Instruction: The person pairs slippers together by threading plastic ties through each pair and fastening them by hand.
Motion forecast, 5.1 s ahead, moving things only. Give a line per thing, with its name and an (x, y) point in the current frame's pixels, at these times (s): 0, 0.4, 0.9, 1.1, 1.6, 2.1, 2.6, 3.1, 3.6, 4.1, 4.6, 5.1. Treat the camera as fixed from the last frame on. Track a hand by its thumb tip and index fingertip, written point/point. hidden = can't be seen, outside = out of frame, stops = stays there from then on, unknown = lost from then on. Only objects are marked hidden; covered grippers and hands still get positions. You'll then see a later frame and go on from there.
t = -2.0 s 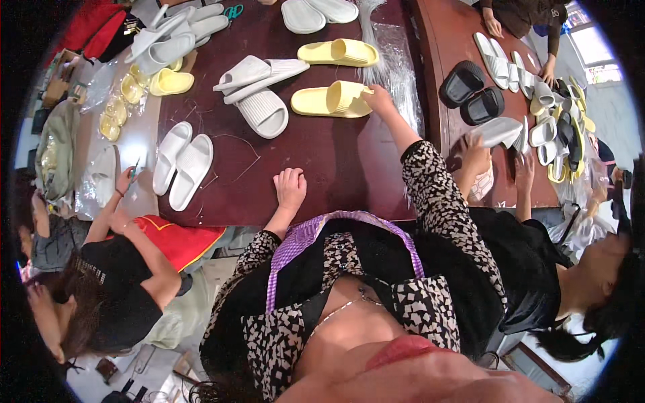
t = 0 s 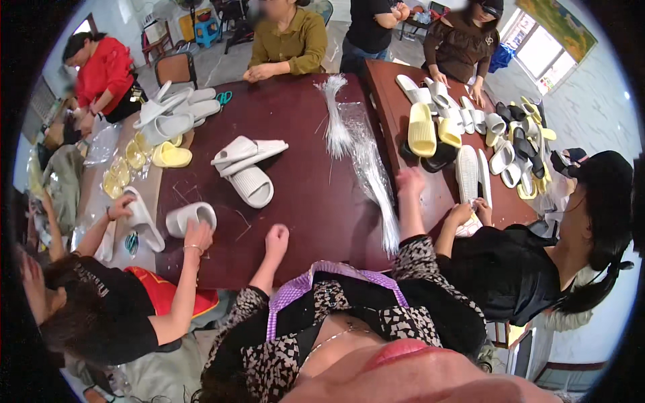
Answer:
light gray ribbed slipper: (236, 152) (236, 152) (236, 152) (236, 152) (236, 152) (232, 157) (260, 188) (285, 234) (297, 239) (262, 249) (298, 241) (299, 227)
light gray ribbed slipper: (262, 153) (262, 153) (262, 153) (262, 153) (262, 153) (262, 154) (297, 165) (325, 219) (339, 225) (377, 218) (346, 228) (336, 229)
left hand: (287, 230)/(287, 229) (197, 208)/(245, 83) (106, 250)/(150, 79) (133, 204)/(197, 81) (219, 133)/(221, 136) (213, 161)/(213, 167) (235, 203)/(235, 197) (260, 237)/(260, 232) (274, 241)/(275, 242) (224, 234)/(225, 230) (271, 218)/(270, 209) (287, 188)/(287, 182)
right hand: (415, 167)/(417, 164) (342, 238)/(339, 234) (341, 241)/(338, 238) (347, 238)/(344, 236) (344, 238)/(341, 235) (339, 242)/(336, 240) (344, 207)/(339, 206) (351, 220)/(345, 221) (366, 223)/(359, 224) (415, 204)/(409, 202) (362, 214)/(363, 208) (350, 230)/(353, 218)

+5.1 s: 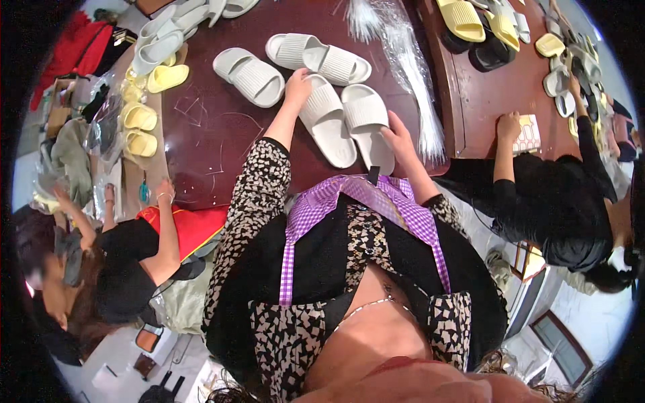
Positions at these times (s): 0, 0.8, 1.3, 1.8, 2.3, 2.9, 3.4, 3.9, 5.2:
light gray ribbed slipper: (326, 120) (317, 134) stops
light gray ribbed slipper: (369, 126) (355, 124) stops
thin white plastic tie: hidden hidden hidden (371, 122) (375, 140) (368, 110) (325, 138) (347, 130) (347, 133)
left hand: (309, 80)/(308, 72) (306, 127)/(302, 116) (301, 138)/(298, 127) (333, 135)/(334, 127) (371, 141)/(377, 136) (353, 129)/(354, 129) (317, 138)/(320, 140) (344, 140)/(344, 138) (331, 146)/(330, 143)
right hand: (384, 127)/(388, 112) (418, 103)/(421, 102) (416, 100)/(417, 102) (395, 121)/(393, 122) (376, 146)/(376, 150) (410, 110)/(415, 94) (401, 105)/(407, 93) (362, 119)/(356, 123) (365, 124)/(364, 122)

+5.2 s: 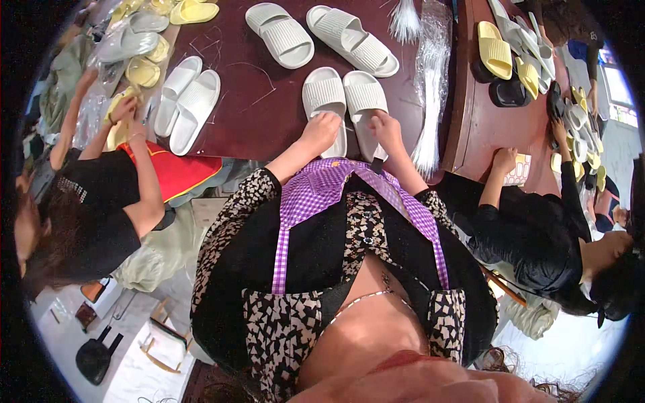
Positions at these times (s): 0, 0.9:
thin white plastic tie: (355, 121) (351, 94)
right hand: (373, 117)/(372, 116) (364, 78)/(366, 75)

